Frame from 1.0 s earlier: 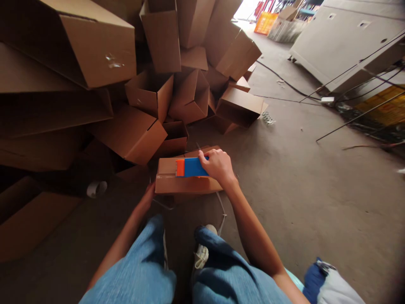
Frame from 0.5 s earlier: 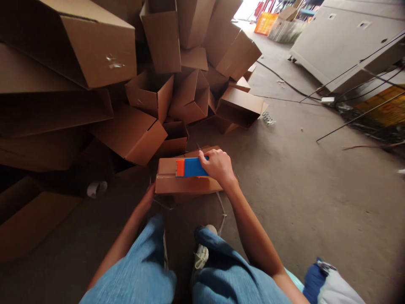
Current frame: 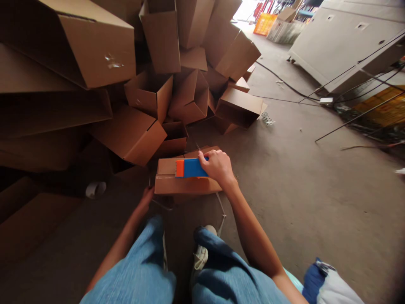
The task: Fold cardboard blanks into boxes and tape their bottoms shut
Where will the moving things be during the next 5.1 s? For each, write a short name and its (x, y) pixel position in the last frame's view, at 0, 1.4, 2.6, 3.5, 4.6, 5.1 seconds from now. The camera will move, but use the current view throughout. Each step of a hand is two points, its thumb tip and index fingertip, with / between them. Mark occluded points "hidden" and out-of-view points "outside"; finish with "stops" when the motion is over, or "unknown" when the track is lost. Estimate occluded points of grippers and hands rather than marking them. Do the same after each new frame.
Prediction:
blue and orange tape dispenser: (193, 167) (193, 168) (193, 169) (190, 168) (314, 154) (284, 163)
right hand: (199, 152)/(202, 159) (199, 153)/(201, 160) (199, 153)/(201, 159) (192, 154)/(197, 161) (302, 132)/(311, 147) (278, 156)/(282, 158)

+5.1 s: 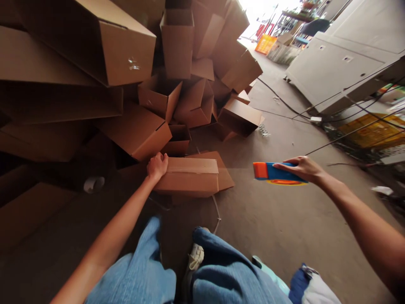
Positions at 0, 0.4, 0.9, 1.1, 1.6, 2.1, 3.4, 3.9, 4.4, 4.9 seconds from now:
brown cardboard box with taped bottom: (187, 175) (180, 176) (179, 176) (179, 176) (189, 177) (192, 177) (193, 176) (192, 176) (193, 175) (183, 175)
blue and orange tape dispenser: (280, 172) (262, 176) (250, 184) (236, 182) (223, 187) (225, 187) (225, 187) (224, 186) (225, 182) (232, 191)
left hand: (166, 155)/(164, 158) (158, 156)/(159, 160) (157, 156)/(159, 161) (157, 157)/(158, 161) (168, 157)/(166, 161) (173, 155)/(169, 159) (173, 155)/(170, 158) (172, 155)/(170, 158) (173, 155)/(170, 157) (162, 156)/(162, 159)
right hand: (275, 165)/(278, 168) (260, 171)/(262, 174) (248, 179)/(253, 182) (233, 178)/(241, 181) (222, 198)/(228, 189) (221, 194)/(227, 187) (220, 196)/(226, 187) (221, 194)/(225, 186) (221, 191)/(225, 183) (233, 201)/(239, 195)

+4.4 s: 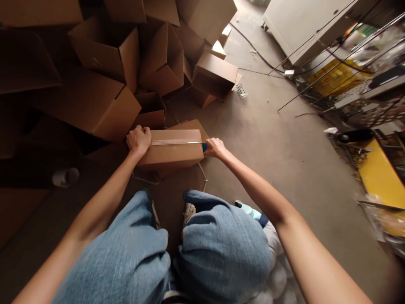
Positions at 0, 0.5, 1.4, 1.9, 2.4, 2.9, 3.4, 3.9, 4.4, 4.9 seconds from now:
brown cardboard box with taped bottom: (172, 146) (162, 148) (160, 150) (170, 150) (167, 147) (168, 149) (168, 149) (168, 149) (167, 146) (165, 143)
blue and orange tape dispenser: (205, 147) (213, 154) (212, 147) (204, 150) (205, 153) (207, 153) (206, 158) (205, 155) (201, 145) (199, 136)
left hand: (145, 128)/(144, 132) (133, 132)/(134, 136) (132, 133)/(133, 138) (143, 130)/(141, 135) (173, 144)/(170, 128) (179, 168)/(192, 144) (178, 167)/(192, 145) (178, 166)/(193, 145) (181, 163)/(191, 154) (171, 150)/(168, 152)
right hand: (202, 156)/(206, 148) (214, 162)/(219, 156) (211, 151)/(220, 148) (199, 143)/(207, 148) (201, 145)/(209, 151) (202, 158)/(209, 155) (203, 164)/(208, 160) (201, 161)/(207, 156) (198, 158)/(200, 156) (199, 143)/(199, 141)

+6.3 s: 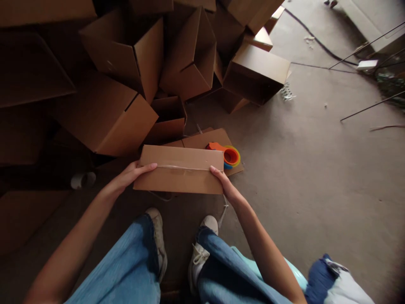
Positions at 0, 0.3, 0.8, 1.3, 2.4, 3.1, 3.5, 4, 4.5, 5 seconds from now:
left hand: (158, 163)/(157, 163) (159, 163)/(157, 162) (157, 164)/(157, 161) (155, 163)/(155, 163) (152, 163)/(151, 168) (151, 163)/(151, 170) (151, 163)/(152, 168) (151, 162)/(151, 147) (142, 153)/(147, 143) (143, 154)/(158, 160)

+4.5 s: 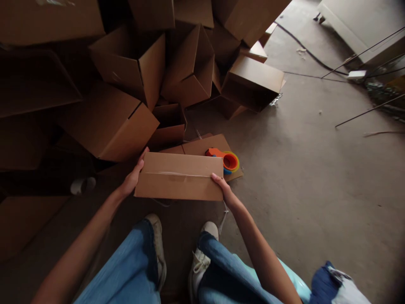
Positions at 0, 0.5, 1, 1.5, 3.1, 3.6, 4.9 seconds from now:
brown cardboard box with taped bottom: (180, 176) (180, 175) (190, 177) (189, 173) hidden hidden hidden
blue and orange tape dispenser: (226, 160) (226, 160) (226, 160) (226, 160) (226, 160) (226, 160) (258, 203)
left hand: (144, 159)/(149, 149) (144, 159)/(159, 166) (105, 158)/(139, 150) (159, 183)/(157, 179) (155, 193)/(160, 187) (174, 203)/(176, 187) (184, 200)/(181, 176)
right hand: (212, 172)/(208, 164) (211, 172)/(205, 167) (273, 179)/(242, 162) (223, 178)/(225, 163) unknown

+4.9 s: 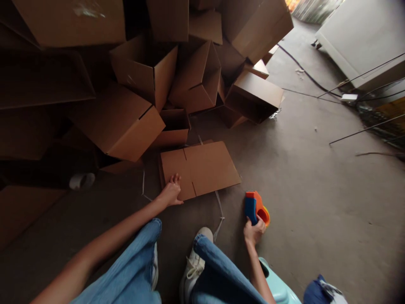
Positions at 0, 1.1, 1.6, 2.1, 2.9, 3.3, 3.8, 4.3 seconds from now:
brown cardboard box blank: (199, 170) (204, 167) (208, 188) (207, 206) (195, 210) (196, 214) (207, 211) (200, 201)
left hand: (182, 203)/(181, 178) (181, 192)/(182, 184) (186, 224)/(185, 228) (198, 259)/(190, 243) (192, 204)/(186, 180) (189, 202)/(189, 200) (184, 194)/(189, 193) (165, 186)/(170, 187)
right hand: (250, 216)/(249, 214) (215, 191)/(213, 185) (234, 192)/(230, 174) (205, 201)/(219, 178) (189, 221)/(207, 181) (197, 220)/(219, 180) (233, 208)/(264, 175) (235, 203)/(268, 175)

